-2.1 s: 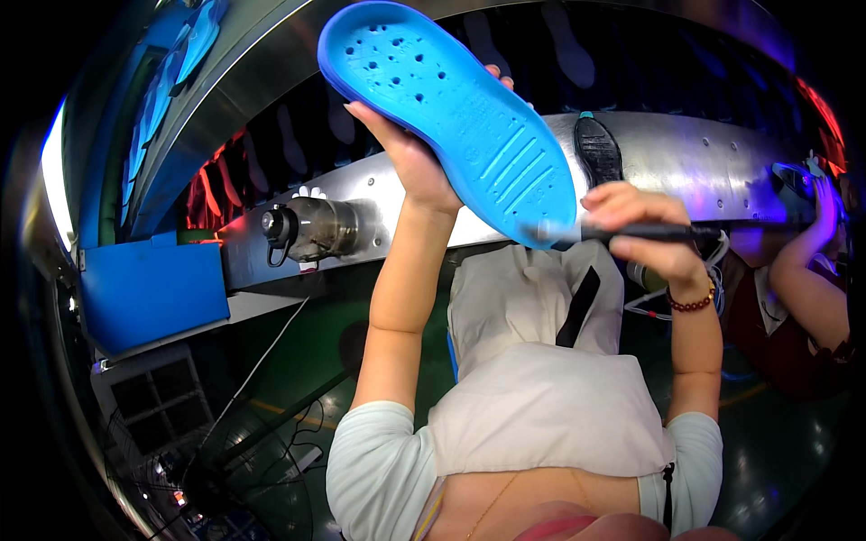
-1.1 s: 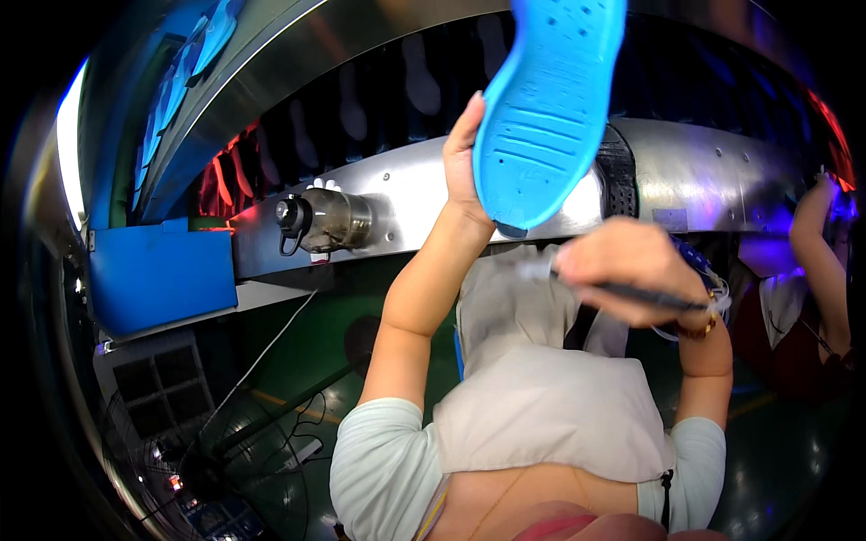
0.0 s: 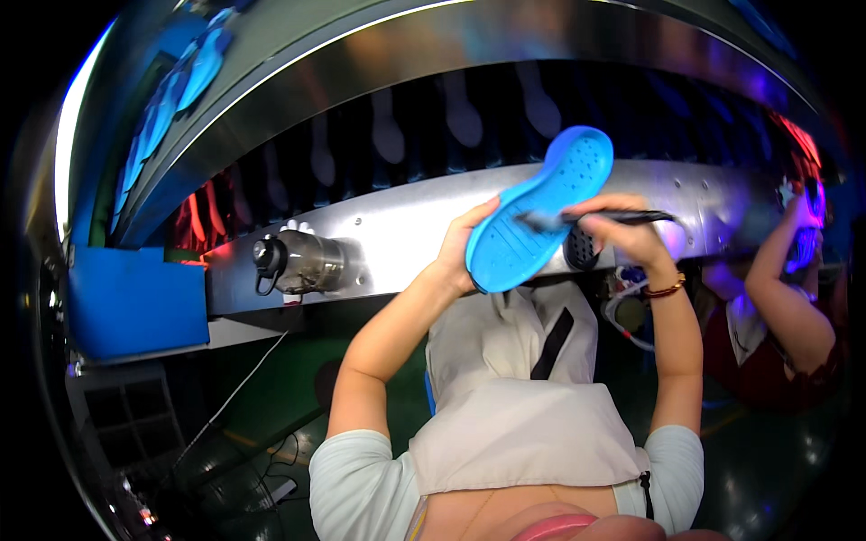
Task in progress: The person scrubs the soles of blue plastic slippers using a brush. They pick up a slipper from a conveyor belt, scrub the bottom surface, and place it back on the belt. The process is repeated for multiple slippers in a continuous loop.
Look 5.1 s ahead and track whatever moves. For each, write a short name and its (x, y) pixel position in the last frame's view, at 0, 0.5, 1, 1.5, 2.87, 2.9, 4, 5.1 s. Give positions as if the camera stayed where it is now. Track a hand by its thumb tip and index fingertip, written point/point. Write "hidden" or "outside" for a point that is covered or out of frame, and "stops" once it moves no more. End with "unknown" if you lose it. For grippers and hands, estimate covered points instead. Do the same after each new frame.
black-handled brush with tube: (595, 218) (630, 253) (632, 246) (613, 233) (624, 197) (620, 198) (551, 185) (581, 237)
blue slipper sole: (539, 214) (386, 83) outside outside hidden hidden hidden hidden
blue slipper sole: (204, 65) (204, 65) (204, 65) (204, 65) (332, 165) (377, 234) (506, 233) (432, 170)
left hand: (490, 198)/(530, 205) (295, 118)/(366, 80) outside outside (327, 254)/(364, 187) (355, 267)/(398, 203) (435, 203)/(517, 197) (354, 183)/(448, 126)
right hand: (590, 224)/(577, 209) (629, 254)/(615, 240) (626, 237)/(616, 228) (615, 227)/(602, 220) (622, 198)/(616, 183) (621, 199)/(614, 183) (527, 202)/(520, 187) (558, 265)/(552, 246)

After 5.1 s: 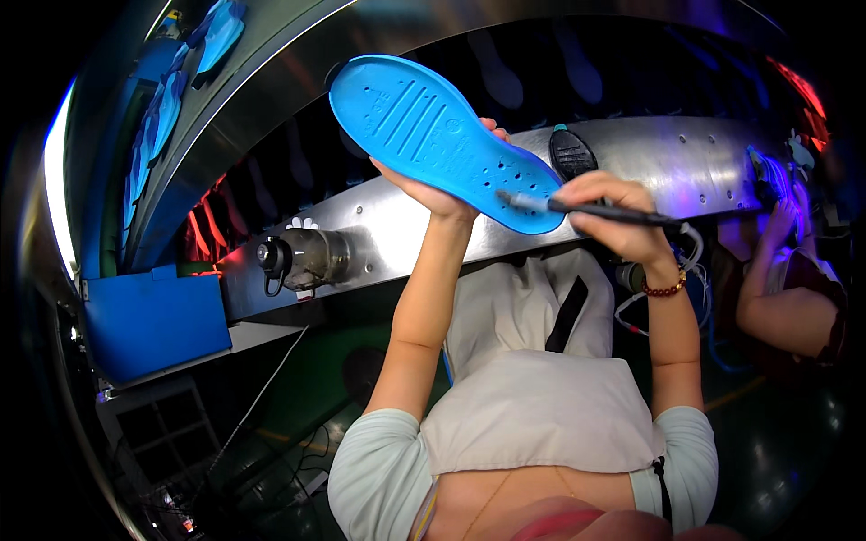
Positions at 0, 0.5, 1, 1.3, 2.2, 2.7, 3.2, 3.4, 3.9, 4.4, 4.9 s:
black-handled brush with tube: (589, 210) (600, 218) (584, 219) (579, 242) (612, 244) (567, 211) (549, 247) (576, 242) (563, 265) (581, 253) (592, 287)
blue slipper sole: (444, 145) (438, 140) (481, 105) (556, 125) (520, 199) (491, 189) (483, 186) (460, 182) (482, 132) (492, 114) (564, 198)
left hand: (366, 163)/(454, 104) (357, 159)/(452, 101) (430, 154)/(511, 118) (485, 151)/(533, 145) (455, 175)/(489, 187) (414, 170)/(491, 146) (409, 174)/(481, 142) (380, 170)/(456, 130) (422, 173)/(471, 130) (425, 145)/(464, 115) (511, 171)/(543, 180)
right hand: (566, 237)/(559, 218) (580, 234)/(569, 214) (571, 231)/(561, 211) (571, 258)/(559, 238) (600, 250)/(588, 238) (559, 222)/(550, 201) (536, 259)/(529, 244) (555, 264)/(544, 248) (560, 266)/(551, 248) (572, 255)/(561, 235) (583, 286)/(569, 283)

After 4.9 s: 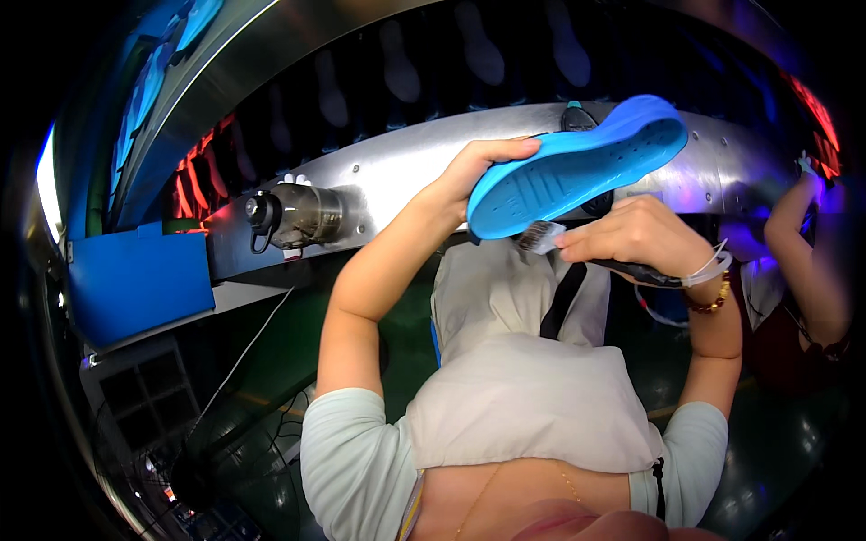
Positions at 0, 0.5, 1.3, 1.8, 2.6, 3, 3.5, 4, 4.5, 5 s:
black-handled brush with tube: (602, 258) (640, 211) (644, 216) (611, 198) (612, 195) (656, 203) (646, 206) (639, 212) (625, 191) (607, 168)
blue slipper sole: (576, 169) (548, 187) (479, 152) (508, 187) (502, 194) (392, 48) hidden hidden hidden hidden
blue slipper sole: (199, 19) (199, 19) (199, 19) (199, 19) (199, 19) (199, 19) (199, 19) outside (477, 178) (494, 171)
left hand: (529, 133)/(558, 147) (520, 157)/(539, 167) (420, 168)/(473, 155) (437, 201)/(494, 194) (433, 204)/(489, 197) (281, 122)/(377, 66) unknown
right hand: (592, 256)/(579, 251) (628, 223)/(616, 206) (625, 198)/(618, 183) (601, 160)/(589, 109) (607, 170)/(574, 135) (639, 184)/(648, 135) (620, 172)/(653, 135) (619, 187)/(658, 145) (582, 187)/(575, 123) (570, 216)/(525, 178)

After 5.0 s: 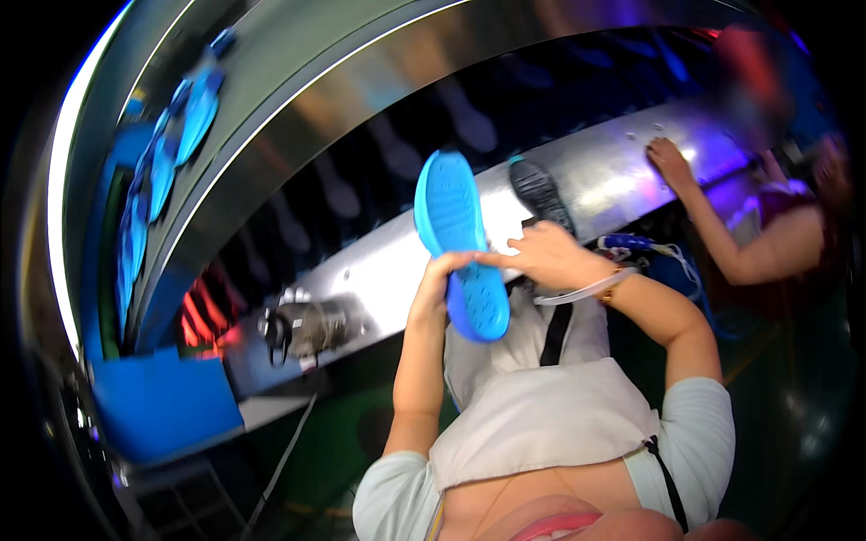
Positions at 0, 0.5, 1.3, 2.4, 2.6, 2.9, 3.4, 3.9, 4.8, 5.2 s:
black-handled brush with tube: (541, 209) (514, 197) (527, 258) (559, 276) (550, 259) (555, 263) (551, 266) (580, 256) (581, 236) (546, 221)
blue slipper sole: (460, 243) (498, 254) (463, 253) (405, 217) (406, 206) (402, 197) (482, 161) (535, 223) (483, 228) (472, 234)
left hand: (460, 256)/(472, 238) (425, 249)/(500, 219) (399, 247)/(465, 218) (338, 251)/(402, 172) (336, 247)/(400, 167) (328, 238)/(400, 160) (419, 228)/(452, 183) (487, 216)/(508, 220) (390, 231)/(435, 223) (413, 210)/(480, 187)
right hand: (528, 263)/(476, 247) (514, 198)/(504, 189) (520, 262)/(511, 253) (549, 278)/(534, 265) (545, 268)/(532, 255) (549, 275)/(536, 261) (547, 283)/(532, 269) (572, 277)/(555, 265) (572, 252)/(558, 239) (527, 229)/(520, 219)

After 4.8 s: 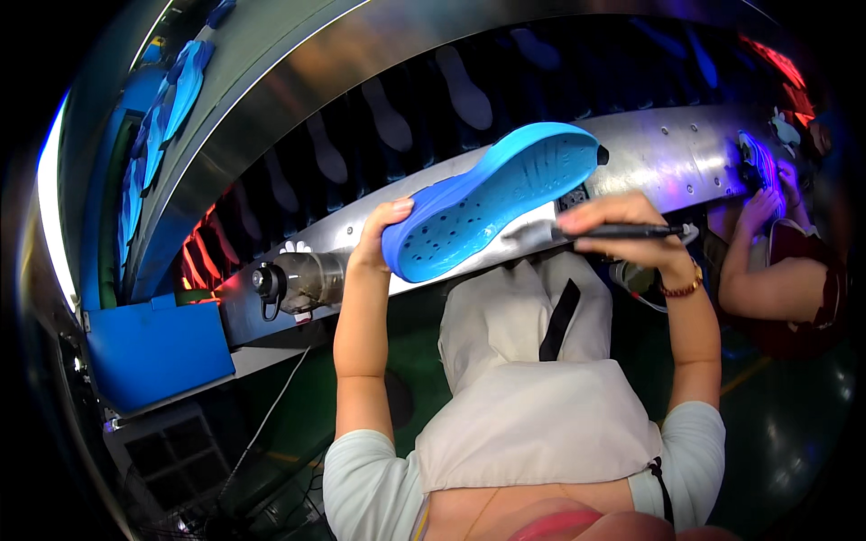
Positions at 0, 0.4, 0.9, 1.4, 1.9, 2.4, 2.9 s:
black-handled brush with tube: (595, 231) (560, 208) (537, 236) (569, 246) (552, 252) (570, 293) (585, 266)
blue slipper sole: (492, 200) (482, 204) (481, 201) (425, 180) (467, 143) (487, 131) (544, 213)
left hand: (390, 196)/(440, 191) (418, 175)/(494, 158) (397, 178)/(479, 144) (341, 173)/(423, 120) (401, 173)/(452, 133) (413, 149)/(468, 124) (507, 196)/(523, 204)
right hand: (582, 247)/(570, 230) (538, 213)/(532, 200) (526, 251)/(520, 235) (569, 269)/(555, 251) (542, 269)/(533, 248) (546, 296)/(533, 280) (578, 269)/(563, 261)

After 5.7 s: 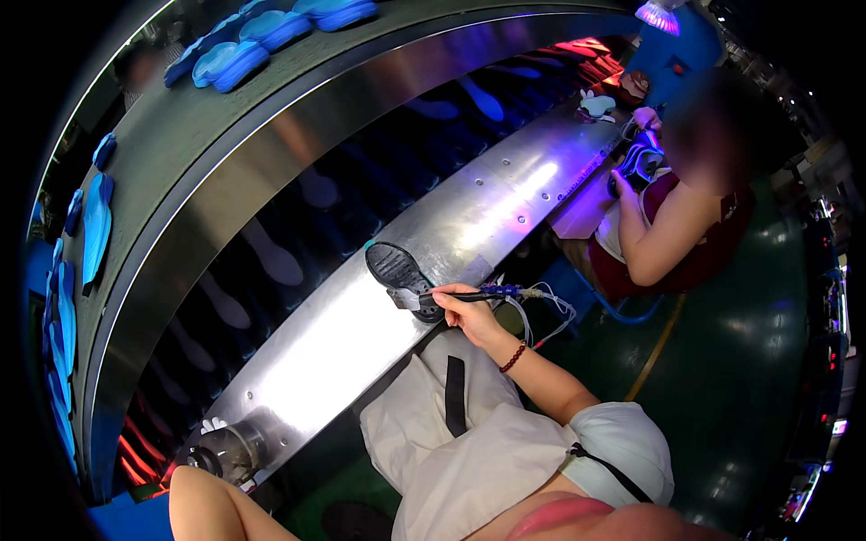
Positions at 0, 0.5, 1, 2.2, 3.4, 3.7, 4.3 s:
black-handled brush with tube: (449, 296) (449, 300) (454, 296) (434, 276) (383, 348) (373, 301) (406, 350)
blue slipper sole: (96, 227) (96, 227) (96, 227) (168, 245) (343, 319) (376, 331) (326, 306)
right hand: (439, 296)/(433, 294) (437, 299)/(432, 297) (441, 295)/(436, 293) (443, 254)/(416, 268) (375, 353)/(362, 344) (366, 326)/(356, 317) (401, 358)/(384, 351)

